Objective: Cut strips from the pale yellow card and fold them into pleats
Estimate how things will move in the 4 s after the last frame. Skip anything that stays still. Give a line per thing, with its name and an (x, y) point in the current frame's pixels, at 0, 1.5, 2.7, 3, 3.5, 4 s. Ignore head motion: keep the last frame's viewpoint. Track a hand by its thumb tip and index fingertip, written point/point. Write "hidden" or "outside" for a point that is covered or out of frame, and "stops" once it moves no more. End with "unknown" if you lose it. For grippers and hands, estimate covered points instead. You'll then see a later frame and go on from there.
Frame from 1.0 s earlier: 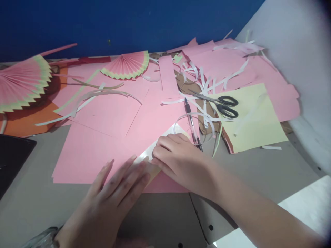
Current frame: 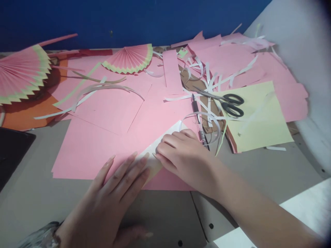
thin white tape roll: (202, 127) (202, 127) (202, 127) (202, 127) (203, 131) (210, 131)
left hand: (147, 226)/(152, 172) (155, 209)/(158, 166) (157, 216)/(158, 166) (157, 214)/(158, 165) (157, 214)/(158, 167) (156, 211)/(156, 167)
right hand: (160, 151)/(166, 158) (157, 154)/(160, 155) (159, 149)/(164, 155) (162, 147)/(165, 152) (187, 126)/(184, 140) (163, 147)/(171, 149)

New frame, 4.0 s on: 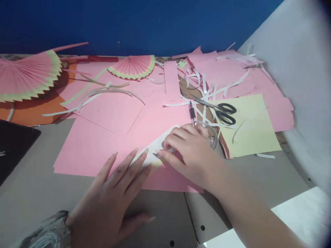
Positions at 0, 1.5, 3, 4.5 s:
pale yellow card strip: (151, 156) (148, 159) stops
thin white tape roll: (205, 136) (199, 141) (192, 143) (193, 143)
left hand: (151, 210)/(153, 167) (154, 224)/(156, 167) (155, 223)/(157, 169) (160, 221)/(157, 168)
right hand: (160, 149)/(168, 151) (163, 152)/(166, 158) (160, 158)/(160, 160) (174, 140)/(178, 150)

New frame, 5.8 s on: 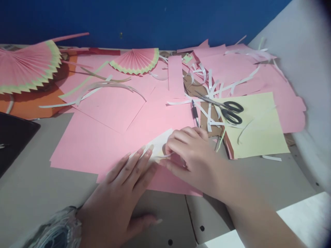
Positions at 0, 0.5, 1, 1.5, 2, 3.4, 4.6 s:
pale yellow card strip: (145, 157) (145, 158) (145, 157) (143, 157) (143, 157) (135, 166) (134, 165)
left hand: (157, 214)/(158, 164) (156, 214)/(156, 162) (156, 213)/(156, 162) (161, 215)/(158, 159) (162, 204)/(161, 157) (156, 217)/(154, 164) (159, 204)/(159, 158)
right hand: (162, 156)/(172, 159) (166, 148)/(171, 155) (166, 147)/(170, 155) (167, 149)/(170, 157) (165, 147)/(171, 152) (166, 151)/(168, 157) (167, 149)/(166, 154)

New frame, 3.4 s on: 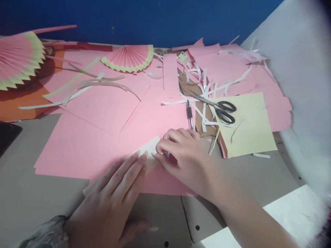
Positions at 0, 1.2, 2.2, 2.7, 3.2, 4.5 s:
pale yellow card strip: (129, 169) (128, 168) (128, 170) (117, 175) (117, 175) (114, 177)
thin white tape roll: hidden hidden (182, 165) (179, 155) hidden hidden
left hand: (152, 220)/(149, 166) (155, 207)/(154, 159) (156, 202)/(155, 158) (151, 201)/(149, 158) (150, 200)/(149, 158) (148, 199)/(154, 161)
right hand: (161, 152)/(163, 158) (162, 150)/(162, 156) (173, 137)/(175, 135) (167, 156)/(161, 153) (158, 150)/(162, 151) (163, 151)/(164, 158)

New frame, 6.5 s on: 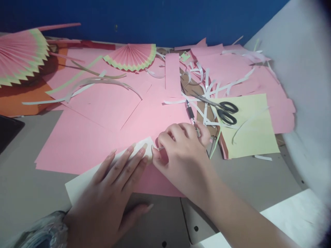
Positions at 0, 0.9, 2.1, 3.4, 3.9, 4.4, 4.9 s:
pale yellow card strip: (113, 173) (115, 176) (118, 201) (132, 195) (136, 189) (131, 197) (121, 204)
left hand: (149, 200)/(150, 159) (143, 201)/(150, 159) (158, 168)/(146, 167) (158, 156)/(158, 169) (157, 156)/(156, 173) (158, 152)/(158, 166) (158, 154)/(158, 167)
right hand: (160, 145)/(160, 147) (156, 144)/(165, 143) (166, 155)/(164, 156) (215, 109)/(212, 115) (228, 115)/(226, 109) unknown

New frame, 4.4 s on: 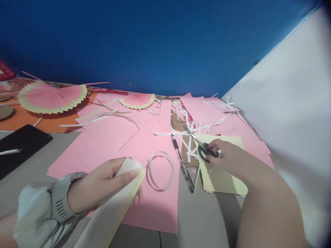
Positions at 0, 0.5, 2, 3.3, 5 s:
pale yellow card strip: (114, 204) (104, 209) (115, 200) (107, 210) (109, 208)
black-handled scissors: (198, 140) (196, 141) (189, 182) (165, 187) (162, 188)
left hand: (141, 170)/(140, 183) (140, 171)/(140, 184) (139, 172)/(136, 186) (138, 173)/(126, 207) (140, 175)/(128, 204)

